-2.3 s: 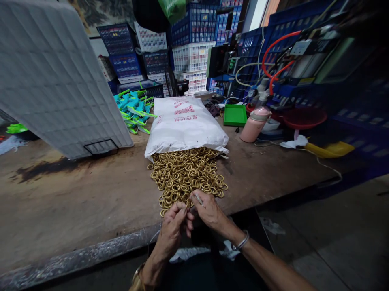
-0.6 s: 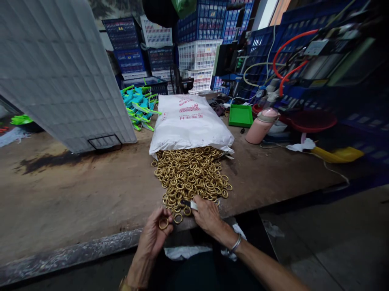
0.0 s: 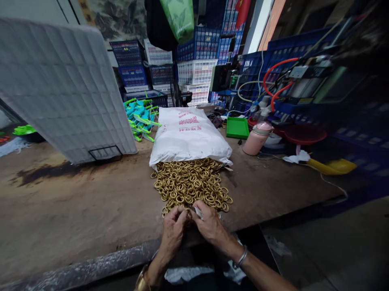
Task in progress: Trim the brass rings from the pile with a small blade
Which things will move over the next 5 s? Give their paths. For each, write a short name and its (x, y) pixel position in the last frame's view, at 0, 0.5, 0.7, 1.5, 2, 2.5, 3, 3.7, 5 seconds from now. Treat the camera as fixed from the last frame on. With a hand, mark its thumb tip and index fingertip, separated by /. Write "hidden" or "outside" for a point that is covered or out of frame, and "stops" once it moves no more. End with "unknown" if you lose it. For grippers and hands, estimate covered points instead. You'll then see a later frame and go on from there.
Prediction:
small blade with white handle: (196, 211) (199, 207) (198, 206) (189, 215) (188, 214) (197, 206) (190, 211) (189, 214) hidden
brass ring: (188, 214) (187, 213) (188, 212) (184, 216) (183, 218) (178, 218) hidden hidden hidden
brass ring: hidden hidden hidden hidden hidden hidden (179, 219) (179, 223) (179, 231)
handful of brass rings: hidden hidden hidden hidden hidden hidden (170, 240) (171, 243) (176, 250)
left hand: (188, 211)/(189, 217) (188, 210)/(190, 218) (186, 209)/(188, 219) (184, 209)/(185, 216) (182, 212)/(182, 221) (178, 215)/(179, 221) (172, 214)/(178, 223) (177, 220)/(177, 224) (183, 230)/(179, 232)
right hand: (194, 210)/(194, 214) (190, 205)/(194, 217) (190, 207)/(193, 216) (198, 221)/(191, 219) (197, 217)/(191, 214) (190, 204)/(192, 214) (180, 214)/(183, 223) (180, 213)/(179, 218) unknown

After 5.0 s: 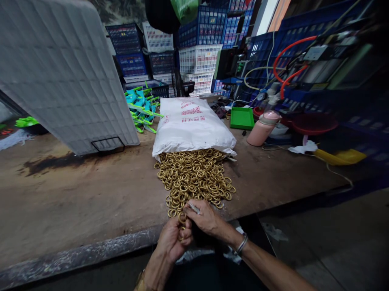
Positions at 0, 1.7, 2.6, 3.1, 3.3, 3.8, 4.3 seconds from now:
small blade with white handle: hidden (179, 218) (193, 216) (203, 214) (205, 212) (199, 227) (197, 224)
brass ring: hidden hidden hidden (193, 220) (195, 222) (193, 229) (195, 240)

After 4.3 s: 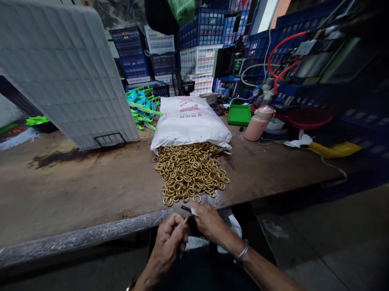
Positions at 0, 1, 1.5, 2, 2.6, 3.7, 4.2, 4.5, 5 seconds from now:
small blade with white handle: (191, 210) (177, 200) (194, 196) (202, 194) (202, 197) (194, 190) (186, 181) (192, 180) (206, 183)
brass ring: hidden hidden (183, 206) (191, 205) (194, 203) (188, 210) hidden hidden hidden
handful of brass rings: hidden (156, 229) hidden hidden hidden (184, 227) (175, 227) (175, 220) hidden
left hand: (186, 223)/(183, 233) (161, 212)/(162, 215) (181, 202)/(180, 211) (189, 204)/(188, 199) (194, 202)/(195, 211) (187, 207)/(191, 215) (180, 210)/(184, 207) (181, 203)/(184, 210) (189, 193)/(188, 188)
right hand: (198, 217)/(191, 214) (180, 203)/(177, 202) (186, 201)/(190, 207) (191, 200)/(192, 201) (194, 197)/(196, 207) (199, 195)/(193, 193) (191, 183)/(188, 182) (196, 182)/(192, 182) (197, 187)/(198, 191)

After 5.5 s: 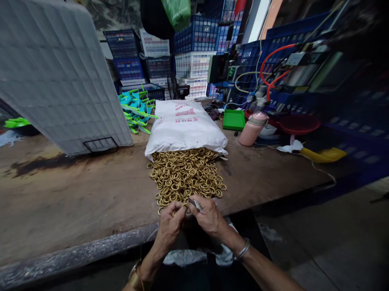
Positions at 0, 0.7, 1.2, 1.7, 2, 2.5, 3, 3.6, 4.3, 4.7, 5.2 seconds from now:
small blade with white handle: (196, 205) (196, 200) (188, 211) (204, 206) (195, 209) (200, 206) (198, 203) (198, 204) (191, 215) (199, 185) (192, 172)
brass ring: hidden hidden hidden hidden hidden (193, 210) (187, 214) (187, 213) (185, 217) hidden hidden
handful of brass rings: hidden hidden hidden (174, 235) (171, 234) hidden hidden hidden hidden (189, 254) hidden
left hand: (187, 206)/(186, 212) (183, 206)/(185, 214) (184, 208)/(182, 216) (177, 214)/(182, 222) (175, 214)/(179, 211) (183, 212)/(184, 213) (186, 217)/(189, 219) (186, 213)/(186, 221) (186, 220)/(186, 229) (196, 232)/(197, 240) (188, 233)/(189, 234)
right hand: (188, 204)/(192, 210) (189, 199)/(191, 209) (195, 218)/(187, 215) (205, 208)/(201, 207) (197, 212)/(195, 207) (196, 208)/(196, 210) (189, 205)/(191, 213) (191, 203)/(190, 214) (200, 221)/(192, 215) (201, 188)/(197, 186) (194, 174)/(193, 173)

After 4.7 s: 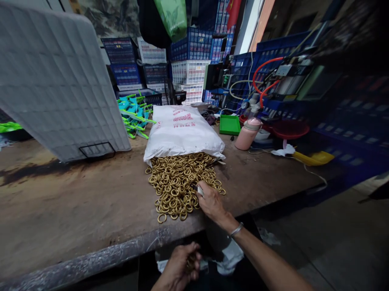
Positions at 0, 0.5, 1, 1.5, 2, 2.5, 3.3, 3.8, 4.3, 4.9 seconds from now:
small blade with white handle: (199, 190) (192, 177) (195, 178) (197, 209) (195, 207) (191, 215) (188, 208) (190, 172) (194, 182) (194, 207)
brass ring: hidden hidden hidden (186, 212) (186, 215) (183, 215) (181, 227) (171, 219) hidden hidden
brass ring: hidden hidden hidden hidden hidden hidden hidden hidden (187, 186) (184, 217)
left hand: (197, 240)/(198, 248) (189, 241)/(189, 241) (194, 229)/(196, 239) (186, 212)/(187, 215) (185, 214)/(188, 223) (180, 212)/(181, 217) (182, 227)/(184, 240) (171, 214)/(175, 211) (175, 204)/(175, 201) (184, 220)/(189, 218)
right hand: (201, 193)/(196, 191) (193, 179)/(192, 178) (197, 180)/(194, 182) (187, 207)/(191, 217) (186, 207)/(190, 217) (192, 218)/(188, 221) (196, 215)/(189, 210) (190, 173)/(193, 172) (190, 184)/(193, 188) (187, 211)/(188, 217)

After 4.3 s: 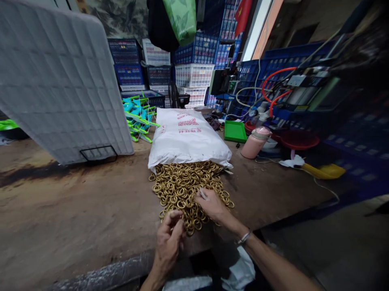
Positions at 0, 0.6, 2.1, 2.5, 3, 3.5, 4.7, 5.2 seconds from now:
small blade with white handle: (202, 194) (203, 223) (203, 231) (188, 210) (202, 211) (210, 224) (208, 229) (197, 242)
brass ring: (194, 198) (193, 234) (208, 257) (188, 247) hidden hidden hidden hidden
brass ring: hidden hidden hidden hidden (195, 213) (200, 241) (193, 239) (192, 245)
left hand: (183, 220)/(182, 215) (192, 238)/(197, 236) (206, 257)/(204, 269) (187, 244)/(189, 243) (184, 232)/(183, 235) (195, 248)/(200, 237) (192, 240)/(193, 250) (195, 248)/(194, 260)
right hand: (197, 196)/(201, 201) (195, 227)/(196, 234) (210, 238)/(202, 234) (195, 214)/(190, 209) (195, 209)/(197, 216) (201, 235)/(203, 237) (198, 228)/(198, 239) (207, 246)/(197, 243)

